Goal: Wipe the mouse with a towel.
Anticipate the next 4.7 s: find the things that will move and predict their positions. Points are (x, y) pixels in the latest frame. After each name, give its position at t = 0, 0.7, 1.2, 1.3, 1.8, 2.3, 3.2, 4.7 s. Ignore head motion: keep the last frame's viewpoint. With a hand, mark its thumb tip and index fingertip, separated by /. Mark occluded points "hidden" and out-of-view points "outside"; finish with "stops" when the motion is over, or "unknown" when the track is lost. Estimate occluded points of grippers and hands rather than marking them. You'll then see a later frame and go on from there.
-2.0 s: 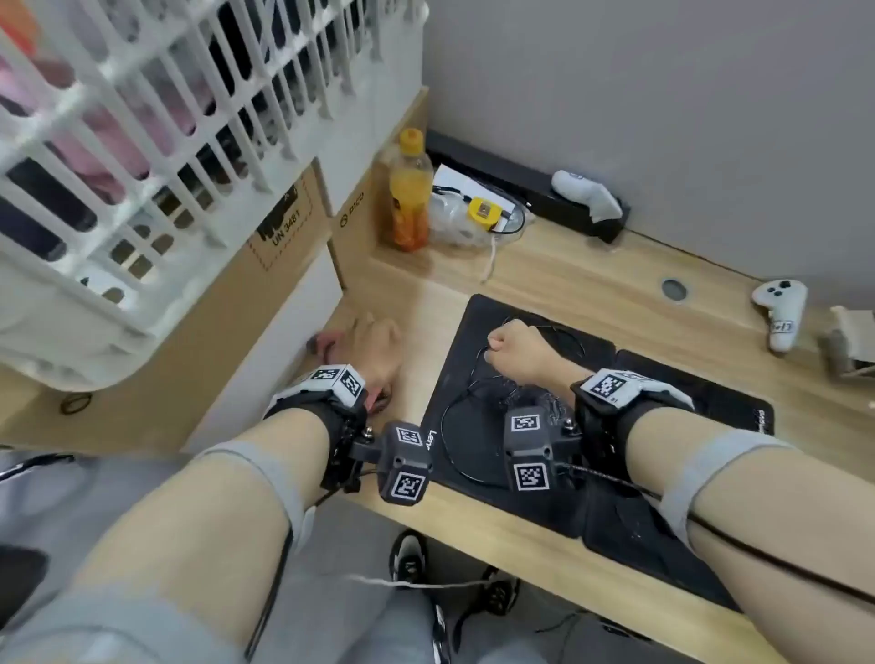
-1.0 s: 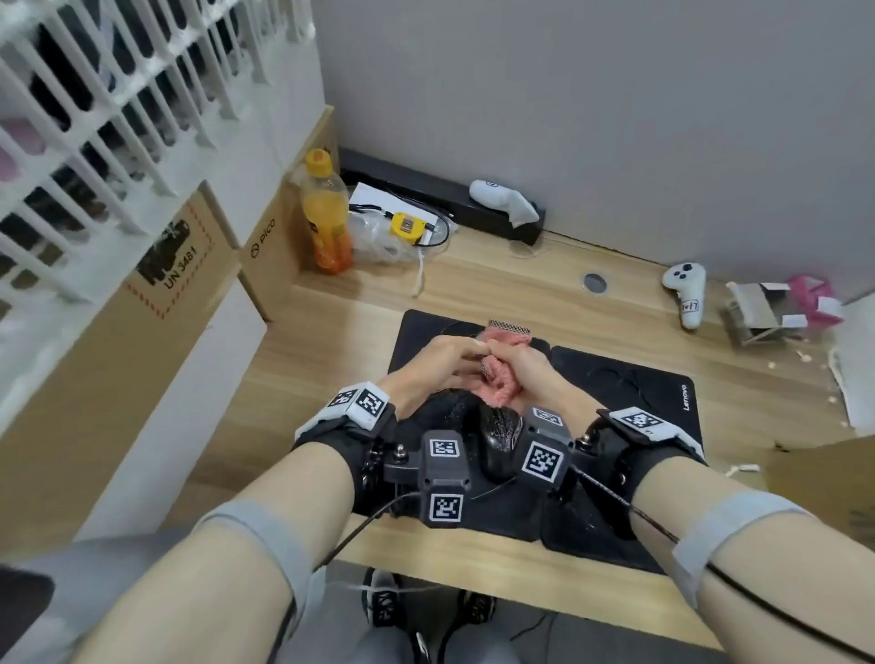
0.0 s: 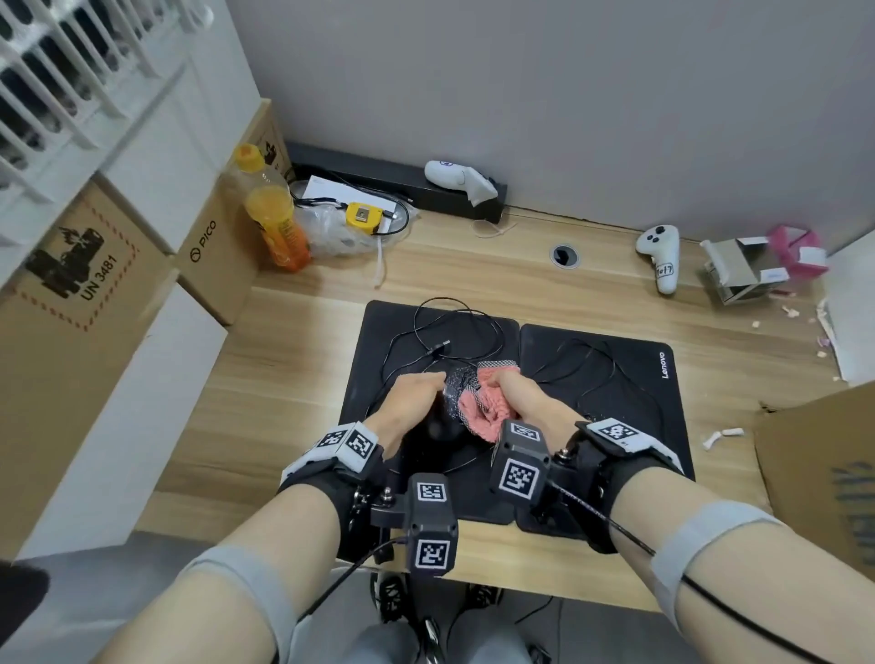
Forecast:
pink towel: (485, 403) (502, 390) (467, 369) (466, 373) (463, 356) (460, 361) (435, 374) (453, 351)
black wired mouse: (448, 407) (434, 402) (418, 359) (415, 355) (427, 333) (424, 344) (407, 396) (400, 393)
left hand: (440, 386)/(458, 380) (441, 356)/(468, 375) (427, 315)/(453, 332) (425, 314)/(451, 333) (430, 318)/(452, 332) (427, 327)/(442, 343) (410, 347)/(426, 361) (422, 329)/(440, 350)
right hand: (484, 390)/(484, 392) (499, 378)/(494, 367) (459, 363)/(463, 357) (451, 372)/(464, 365) (454, 345)/(458, 342) (449, 344)/(450, 352) (429, 383)/(427, 379) (435, 326)/(436, 319)

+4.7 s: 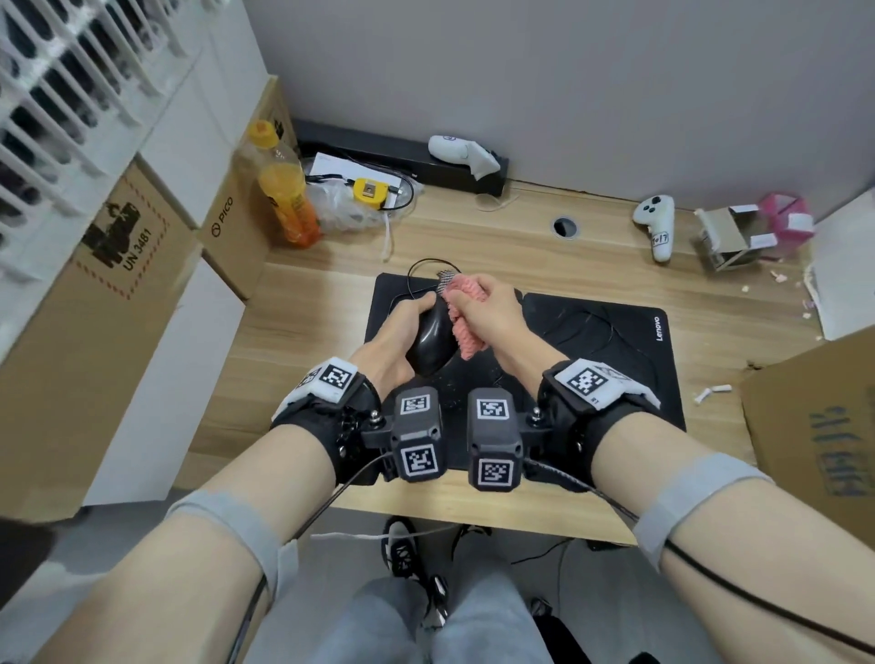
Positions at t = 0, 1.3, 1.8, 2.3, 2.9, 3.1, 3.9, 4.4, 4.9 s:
pink towel: (465, 315) (479, 314) (498, 305) (450, 338) (421, 303) (435, 297) (397, 289) (394, 316) (400, 299)
black wired mouse: (432, 337) (449, 341) (442, 336) (423, 335) (428, 330) (429, 328) (400, 325) (408, 331) (416, 337)
left hand: (435, 296)/(452, 315) (453, 302)/(468, 319) (445, 297)/(456, 319) (415, 309)/(437, 320) (400, 315)/(409, 329) (424, 297)/(438, 307) (383, 293)/(400, 294) (382, 307)/(401, 313) (384, 291)/(410, 292)
right hand: (447, 292)/(448, 285) (463, 291)/(465, 290) (491, 297)/(484, 299) (440, 352)/(432, 309) (402, 316)/(405, 302) (423, 287)/(435, 281) (388, 273)/(399, 281) (379, 309)/(385, 311) (379, 290)/(386, 291)

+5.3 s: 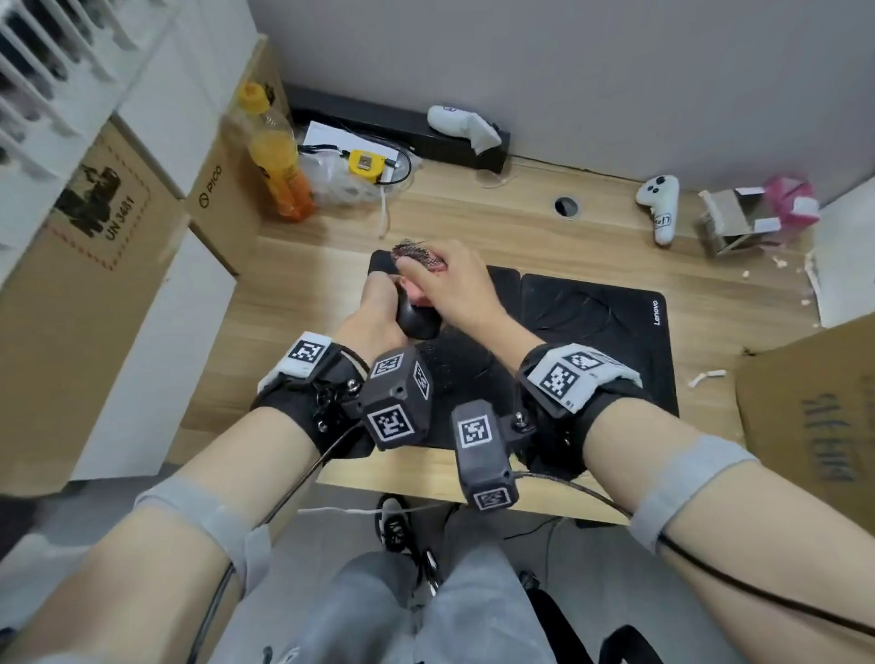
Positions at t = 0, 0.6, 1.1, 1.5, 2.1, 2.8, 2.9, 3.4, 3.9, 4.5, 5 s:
pink towel: (416, 271) (399, 305) (419, 315) (406, 311) (440, 296) (444, 298) (406, 336) (418, 337) (483, 296) (408, 291) (382, 313)
black wired mouse: (417, 312) (381, 305) (397, 312) (391, 302) (423, 317) (415, 322) (383, 328) (396, 333) (438, 340) (411, 337) (402, 341)
left hand: (404, 281)/(429, 281) (368, 290)/(393, 298) (391, 295)/(413, 303) (382, 299)/(405, 305) (417, 285)/(434, 297) (400, 298)/(422, 310) (374, 306)/(394, 320) (394, 315)/(412, 323) (437, 305)/(456, 318) (406, 304)/(417, 305) (379, 296)/(395, 303)
right hand: (398, 261)/(406, 276) (394, 297)/(402, 302) (409, 294)/(417, 312) (401, 292)/(411, 298) (438, 278)/(443, 281) (432, 285)/(437, 300) (399, 316)/(406, 324) (408, 315)/(415, 325) (485, 274)/(481, 282) (403, 281)/(416, 279) (377, 310)/(392, 295)

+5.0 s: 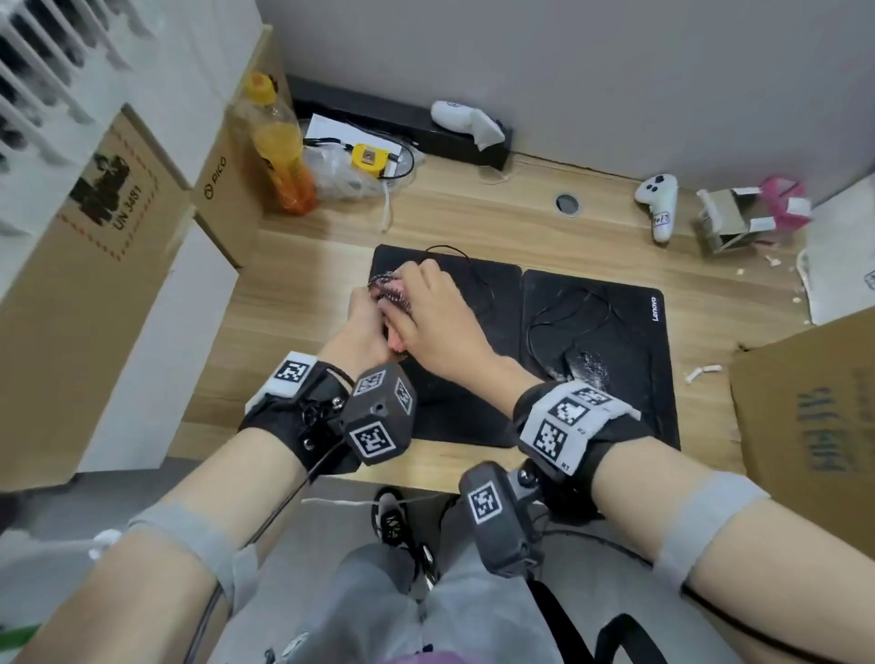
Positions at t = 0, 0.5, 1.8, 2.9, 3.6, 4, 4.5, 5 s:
pink towel: (391, 307) (413, 321) (469, 299) (435, 353) (455, 329) (448, 322) (425, 343) (428, 355)
black wired mouse: (410, 335) (401, 338) (419, 323) (397, 343) (416, 347) (408, 344) (389, 362) (384, 362)
left hand: (387, 290)/(403, 297) (410, 306)/(430, 310) (419, 286)/(437, 303) (391, 311)/(405, 321) (417, 314)/(431, 329) (411, 307)/(424, 314) (387, 321)/(397, 309) (386, 327)/(400, 335)
right hand: (387, 303)/(400, 289) (407, 308)/(415, 305) (474, 270)/(468, 272) (425, 347)/(417, 334) (457, 324)/(438, 314) (446, 316)/(424, 302) (422, 338)/(401, 333) (416, 337)/(420, 321)

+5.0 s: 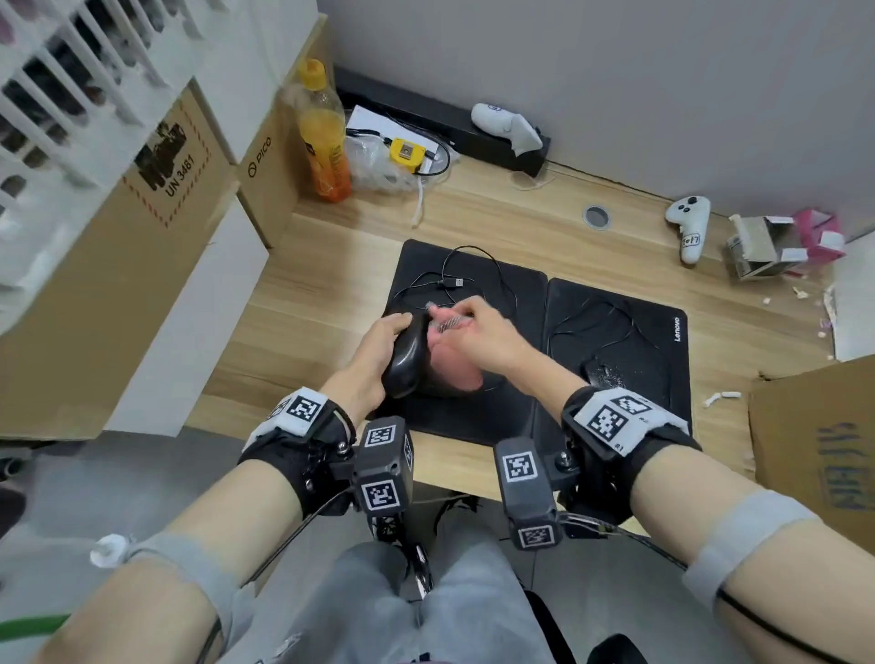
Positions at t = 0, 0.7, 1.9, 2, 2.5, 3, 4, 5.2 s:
pink towel: (451, 350) (447, 383) (477, 307) (470, 310) (479, 335) (449, 361) (453, 380) (461, 364)
black wired mouse: (406, 353) (410, 339) (424, 329) (423, 323) (431, 331) (411, 341) (426, 342) (423, 341)
left hand: (412, 319)/(424, 328) (400, 310)/(420, 318) (421, 295)/(438, 313) (420, 291)/(437, 307) (434, 296)/(450, 315) (420, 301)/(426, 320) (432, 306)/(450, 323) (426, 306)/(443, 327)
right hand: (442, 331)/(446, 316) (451, 383)/(439, 377) (490, 304)/(471, 287) (482, 307)/(466, 290) (476, 332)/(473, 320) (447, 349)/(448, 346) (439, 376)/(454, 366) (447, 356)/(448, 350)

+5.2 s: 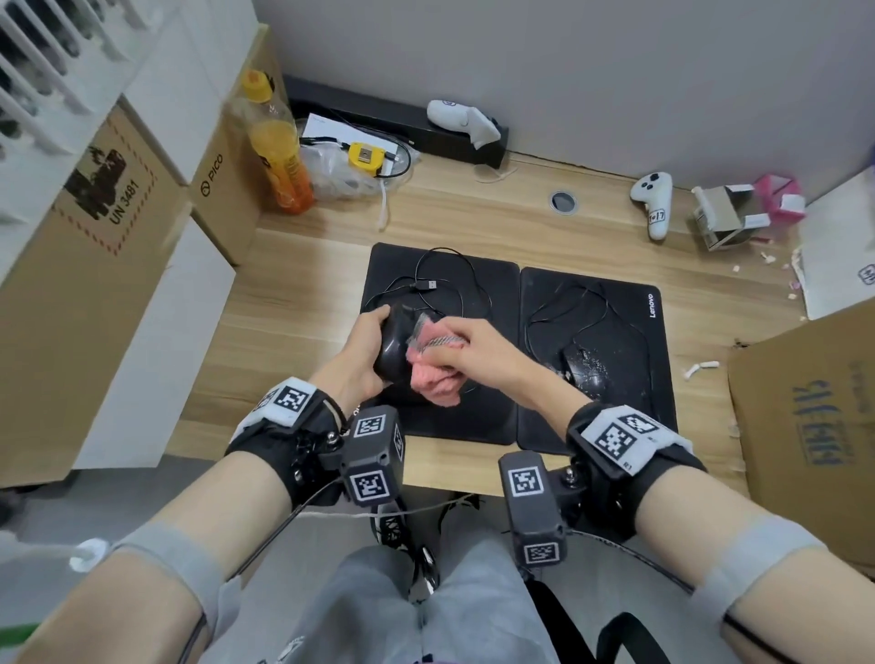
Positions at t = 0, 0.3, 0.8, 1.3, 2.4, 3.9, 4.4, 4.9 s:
pink towel: (435, 363) (447, 319) (449, 331) (439, 334) (440, 320) (449, 304) (421, 349) (443, 290)
black wired mouse: (396, 344) (413, 365) (396, 341) (392, 338) (415, 355) (405, 338) (379, 325) (412, 330)
left hand: (396, 309)/(415, 328) (422, 320)/(438, 350) (393, 305)/(414, 327) (397, 300)/(414, 323) (389, 305)/(406, 323) (401, 307)/(410, 322) (369, 298)/(403, 314) (418, 291)/(426, 311)
right hand: (420, 356)/(421, 350) (434, 314)/(437, 311) (441, 318)/(445, 313) (423, 327)/(427, 324) (427, 309)/(427, 306) (445, 296)/(444, 290) (409, 346)/(408, 336) (433, 274)/(433, 265)

